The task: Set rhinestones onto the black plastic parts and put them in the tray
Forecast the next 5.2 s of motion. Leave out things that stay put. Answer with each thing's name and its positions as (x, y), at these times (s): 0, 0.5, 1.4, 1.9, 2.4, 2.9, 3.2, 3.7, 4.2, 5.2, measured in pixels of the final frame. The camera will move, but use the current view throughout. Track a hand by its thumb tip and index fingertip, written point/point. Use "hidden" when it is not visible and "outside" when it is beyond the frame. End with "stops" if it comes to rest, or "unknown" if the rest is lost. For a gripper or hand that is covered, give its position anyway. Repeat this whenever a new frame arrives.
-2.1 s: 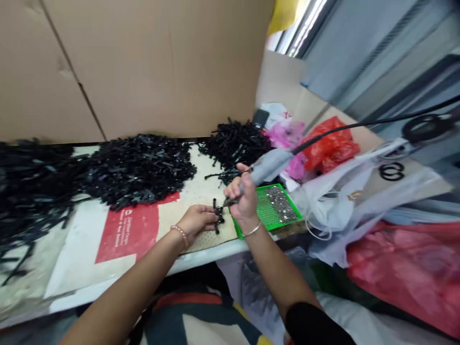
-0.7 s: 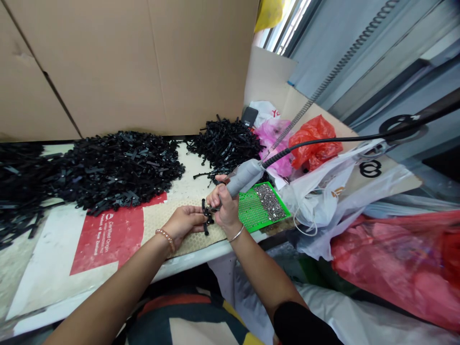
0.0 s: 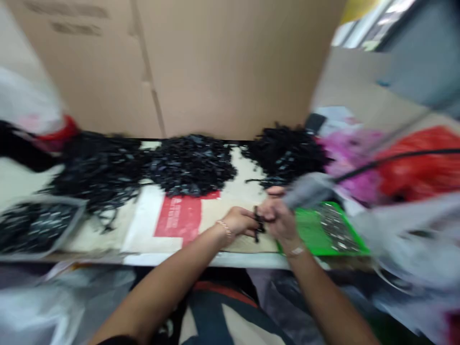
gray electric screwdriver: (303, 194) (314, 234) (302, 218) (305, 218) (295, 215) (305, 199) (312, 166) stops
black plastic cross-shaped assembly: (257, 223) (156, 182) (34, 222) hidden hidden hidden hidden hidden hidden hidden
black plastic strip: hidden hidden hidden hidden hidden hidden (136, 193) (135, 188) (133, 191) (179, 241)
black plastic strip: (252, 181) (252, 181) (252, 181) (252, 181) (252, 181) (252, 181) (252, 181) (247, 175) (221, 194) (205, 217)
left hand: (258, 228)/(261, 224) (162, 192)/(168, 179) (37, 229)/(40, 219) (21, 237)/(63, 237) (24, 235)/(59, 223) (129, 221)/(134, 209) (140, 214)/(139, 206) (138, 196)/(139, 193) (131, 199)/(137, 189) (190, 241)/(191, 235)
right hand: (271, 200)/(270, 199) (304, 212)/(308, 210) (275, 215)/(279, 204) (273, 218)/(278, 208) (261, 216)/(269, 207) (274, 229)/(314, 214) (241, 210)/(236, 196) (251, 177)/(243, 171) (225, 197)/(234, 196) (204, 229)/(213, 219)

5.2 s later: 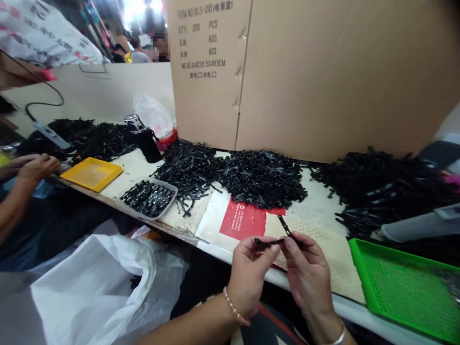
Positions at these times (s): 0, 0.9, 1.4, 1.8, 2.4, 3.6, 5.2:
black plastic strip: (266, 243) (274, 230) (278, 235) (278, 234) (270, 232) (241, 229) (246, 228)
black plastic strip: (287, 230) (290, 244) (292, 249) (289, 249) (281, 253) (241, 222) hidden
left hand: (281, 247)/(273, 243) (280, 243)/(268, 233) (285, 246)/(276, 240) (286, 247)/(279, 241) (275, 236)/(269, 238) (243, 222)/(244, 228) (250, 234)/(253, 227)
right hand: (290, 241)/(294, 235) (286, 246)/(286, 242) (289, 251)/(287, 249) (285, 251)/(283, 248) (274, 254)/(272, 249) (263, 200)/(260, 198) unknown

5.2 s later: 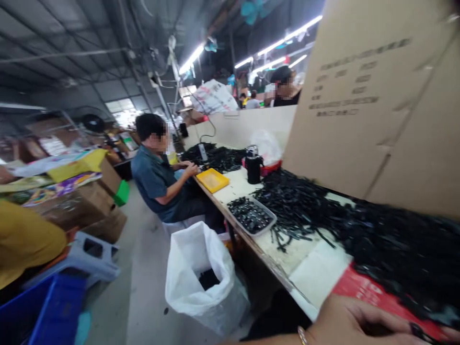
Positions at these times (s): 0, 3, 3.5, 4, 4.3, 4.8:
black plastic strip: (420, 334) hidden hidden outside outside outside

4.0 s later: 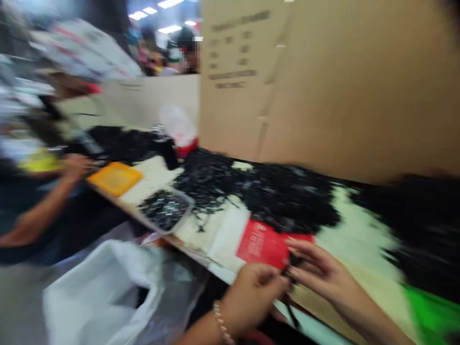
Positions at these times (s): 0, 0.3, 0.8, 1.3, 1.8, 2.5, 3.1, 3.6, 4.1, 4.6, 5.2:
black plastic strip: (289, 302) (336, 329) (356, 344) (337, 321) (314, 289) (336, 291) (392, 314) (396, 318) (393, 318) (395, 317) (389, 314)
black plastic strip: hidden (339, 341) outside (339, 329) (318, 295) (340, 295) (397, 321) (399, 324) (396, 323) (399, 323) (393, 320)
small black plastic connector: hidden (342, 290) (362, 303) (347, 293) (321, 293) (344, 294) (406, 324) (407, 325) (404, 325) (406, 325) (402, 324)
left hand: (299, 276)/(303, 296) (351, 320)/(334, 319) (379, 344)/(358, 343) (358, 332)/(339, 314) (328, 300)/(310, 284) (342, 293)/(342, 290) (405, 323)/(406, 322) (413, 331)/(406, 322) (409, 327)/(400, 319) (419, 334)/(401, 321) (404, 324)/(399, 319)

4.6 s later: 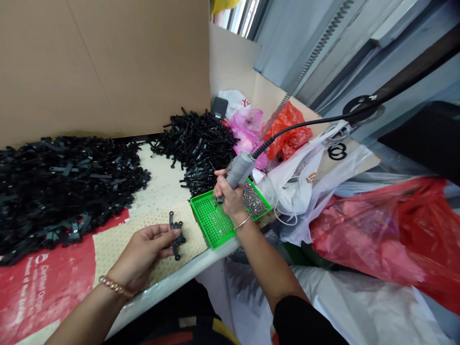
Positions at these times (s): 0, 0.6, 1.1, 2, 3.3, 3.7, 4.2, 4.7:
gray electric screwdriver: (238, 172) (236, 174) (222, 179) (212, 181) (244, 167) (237, 172) (234, 173) (247, 172)
right hand: (218, 177)/(216, 174) (216, 179)/(215, 177) (199, 183)/(195, 177) (186, 188)/(185, 181) (220, 170)/(220, 166) (218, 175)/(218, 172) (216, 176)/(216, 173) (224, 174)/(223, 169)

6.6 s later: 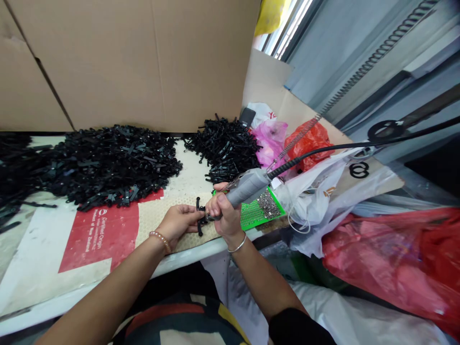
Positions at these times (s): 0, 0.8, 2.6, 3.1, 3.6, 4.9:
gray electric screwdriver: (243, 190) (261, 180) hidden hidden hidden (250, 177)
right hand: (218, 194)/(217, 189) (233, 185)/(229, 178) unknown

